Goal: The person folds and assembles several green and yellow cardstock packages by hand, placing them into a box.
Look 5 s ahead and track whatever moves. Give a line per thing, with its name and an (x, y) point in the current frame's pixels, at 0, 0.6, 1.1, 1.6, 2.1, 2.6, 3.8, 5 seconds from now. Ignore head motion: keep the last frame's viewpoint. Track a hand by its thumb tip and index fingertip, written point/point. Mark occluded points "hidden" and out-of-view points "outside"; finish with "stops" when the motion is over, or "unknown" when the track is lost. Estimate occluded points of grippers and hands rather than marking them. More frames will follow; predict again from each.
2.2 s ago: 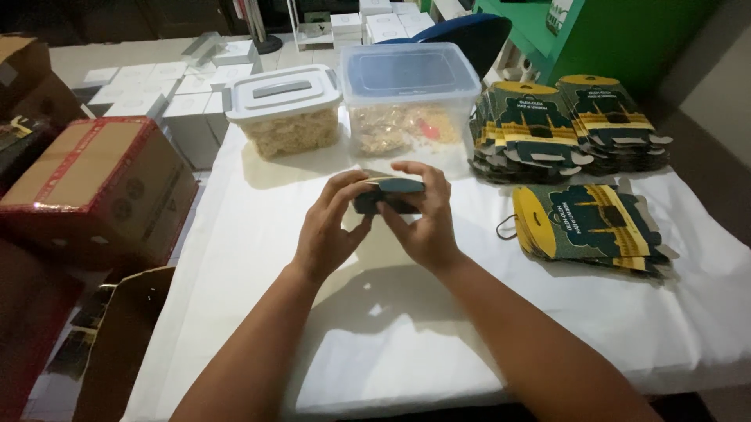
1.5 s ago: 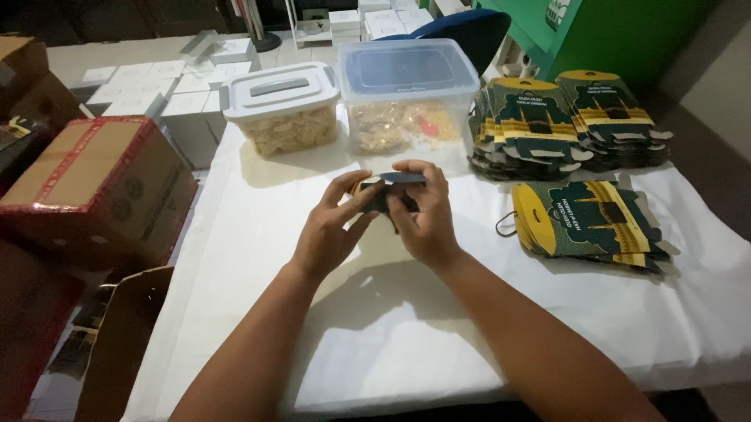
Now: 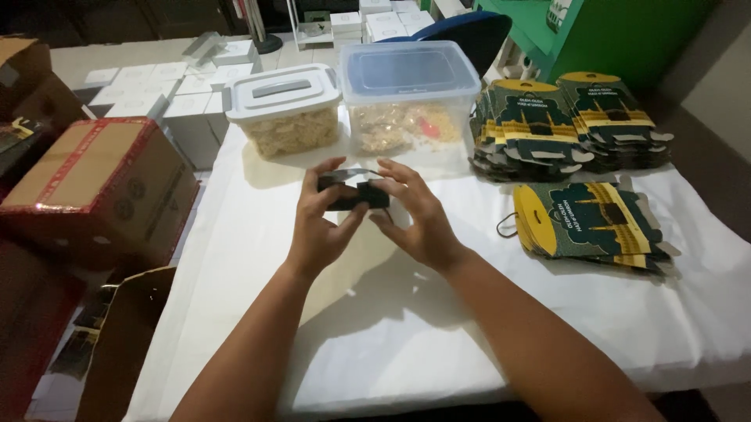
green and yellow cardstock package: (354, 192) (370, 177) (362, 186) (376, 209) (378, 209) (375, 207) (368, 200) (380, 201)
left hand: (365, 207)/(356, 197) (349, 189)/(338, 173) (355, 202)/(318, 163) (393, 249)/(371, 196) (387, 246)/(368, 207) (386, 244)/(360, 202) (367, 217)/(348, 185) (367, 210)/(337, 160)
right hand: (370, 214)/(370, 181) (393, 190)/(400, 158) (368, 223)/(387, 178) (395, 237)/(381, 182) (382, 210)/(389, 175) (391, 204)/(386, 176) (386, 215)/(387, 167) (392, 186)/(408, 151)

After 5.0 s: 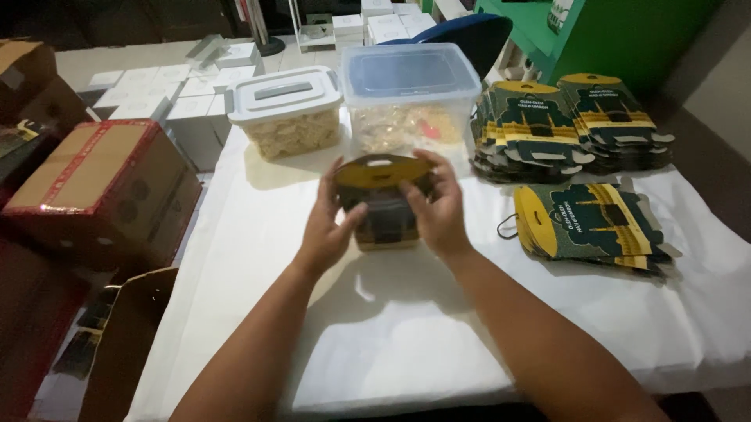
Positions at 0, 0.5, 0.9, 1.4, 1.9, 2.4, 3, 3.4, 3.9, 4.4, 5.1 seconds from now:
green and yellow cardstock package: (384, 203) (362, 191) (371, 194) (377, 201) (367, 204) (367, 203) (368, 207) (366, 208) (368, 209) (348, 198) (96, 300)
left hand: (370, 211)/(340, 161) (381, 213)/(332, 161) (385, 216)/(346, 161) (391, 228)/(356, 169) (339, 194)/(342, 174) (339, 193)/(333, 169) (350, 194)/(340, 204) (355, 193)/(347, 194) (341, 190)/(347, 172) (349, 230)/(326, 194) (35, 313)/(37, 313)
right hand: (395, 187)/(411, 153) (383, 199)/(408, 158) (426, 177)/(416, 175) (409, 205)/(393, 185) (388, 198)/(388, 182) (387, 202)/(395, 175) (385, 202)/(396, 188) (374, 211)/(376, 189) (396, 193)/(396, 179) (350, 251)/(368, 192) (355, 268)/(348, 219)

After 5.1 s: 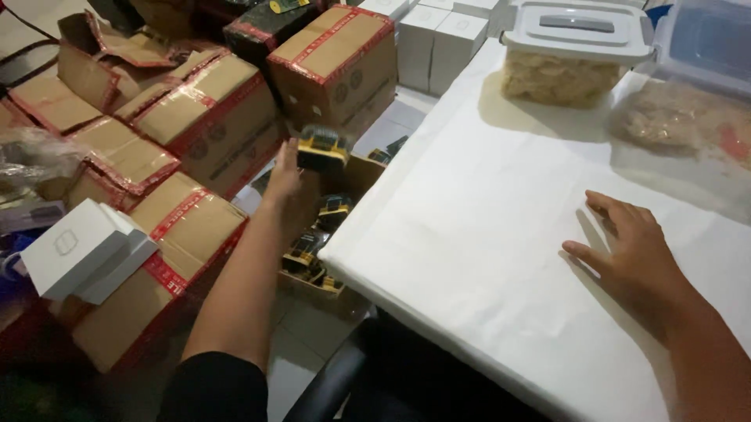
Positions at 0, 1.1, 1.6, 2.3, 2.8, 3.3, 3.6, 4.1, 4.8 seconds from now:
green and yellow cardstock package: hidden outside outside (695, 151) (731, 158) (734, 183) (724, 189) (744, 191) outside
left hand: (292, 141)/(286, 142) (638, 232)/(628, 206) (650, 201)/(643, 179) (614, 174)/(617, 149) (621, 234)/(644, 137) (660, 235)/(622, 107) (641, 206)/(654, 163) (631, 167)/(651, 146) (643, 218)/(670, 190)
right hand: (569, 249)/(586, 195) outside outside (683, 188)/(689, 156) (667, 212)/(688, 141) (680, 198)/(712, 165) (666, 206)/(700, 166) (729, 220)/outside (667, 212)/(734, 194)

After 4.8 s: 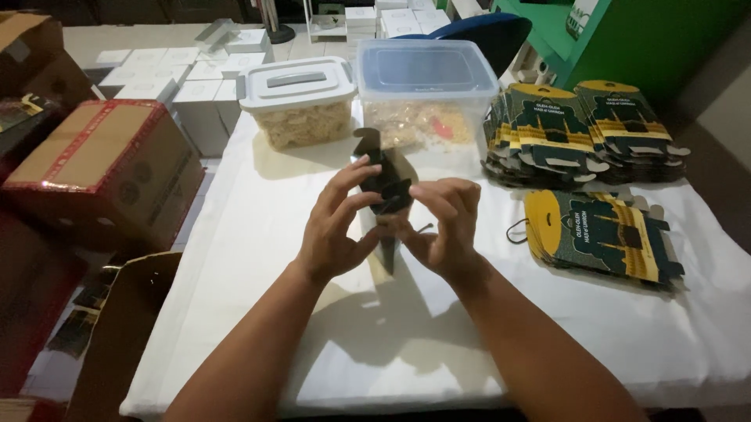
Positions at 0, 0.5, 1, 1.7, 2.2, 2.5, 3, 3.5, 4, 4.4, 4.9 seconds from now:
left hand: (389, 222)/(385, 200) (381, 214)/(368, 200) (381, 227)/(377, 204) (364, 199)/(360, 163) (402, 239)/(387, 186) (386, 217)/(371, 186) (392, 220)/(364, 181) (387, 219)/(378, 196) (372, 202)/(349, 172) (376, 204)/(368, 176) (384, 219)/(384, 178)
right hand: (392, 216)/(411, 191) (377, 216)/(380, 193) (378, 216)/(383, 202) (424, 192)/(419, 165) (379, 235)/(383, 215) (385, 213)/(399, 203) (389, 212)/(393, 206) (388, 215)/(382, 198) (389, 242)/(388, 195) (421, 189)/(413, 184) (388, 204)/(397, 179)

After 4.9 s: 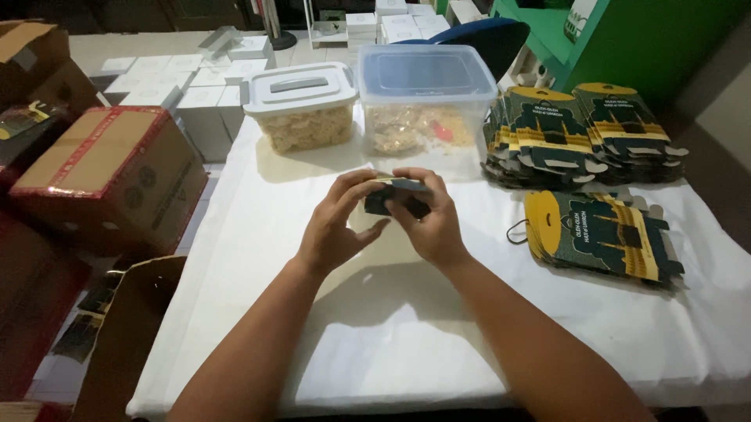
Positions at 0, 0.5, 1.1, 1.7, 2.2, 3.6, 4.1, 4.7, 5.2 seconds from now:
green and yellow cardstock package: (394, 197) (394, 195) (390, 193) (375, 196) (370, 195) (375, 180) (373, 190) (391, 208) (393, 208)
left hand: (385, 220)/(384, 180) (383, 217)/(390, 186) (375, 214)/(381, 188) (377, 208)/(385, 196) (382, 218)/(385, 204) (352, 186)/(346, 169) (356, 190)/(332, 164) (399, 251)/(386, 204) (397, 248)/(384, 206)
right hand: (388, 205)/(396, 181) (397, 200)/(399, 183) (404, 198)/(399, 171) (392, 206)/(388, 175) (388, 206)/(383, 192) (399, 193)/(405, 174) (382, 218)/(398, 181) (425, 215)/(405, 181) (398, 205)/(411, 165)

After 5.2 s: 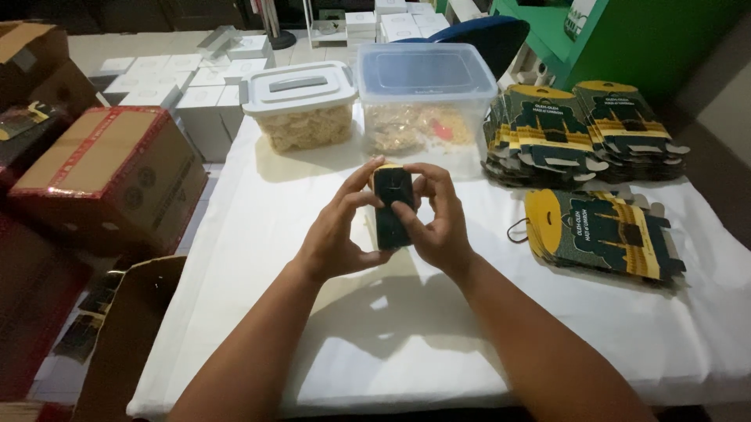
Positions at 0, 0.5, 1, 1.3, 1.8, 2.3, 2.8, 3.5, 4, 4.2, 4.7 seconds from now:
green and yellow cardstock package: (392, 207) (391, 205) (382, 182) (377, 196) (379, 200) (391, 172) (408, 181) (364, 192) (380, 201) (381, 200) (373, 206)
left hand: (397, 248)/(383, 205) (397, 245)/(377, 201) (389, 222)/(354, 157) (369, 209)/(355, 172) (380, 216)/(366, 185) (361, 189)/(338, 157) (352, 183)/(314, 158) (387, 219)/(323, 149) (397, 233)/(358, 165) (399, 235)/(356, 163) (340, 196)/(351, 173)
right hand: (397, 205)/(410, 164) (400, 202)/(407, 164) (393, 204)/(420, 157) (391, 213)/(404, 165) (380, 218)/(395, 182) (402, 191)/(459, 146) (418, 179)/(458, 148) (414, 194)/(400, 165) (414, 191)/(411, 192) (418, 206)/(397, 189) (399, 198)/(396, 184)

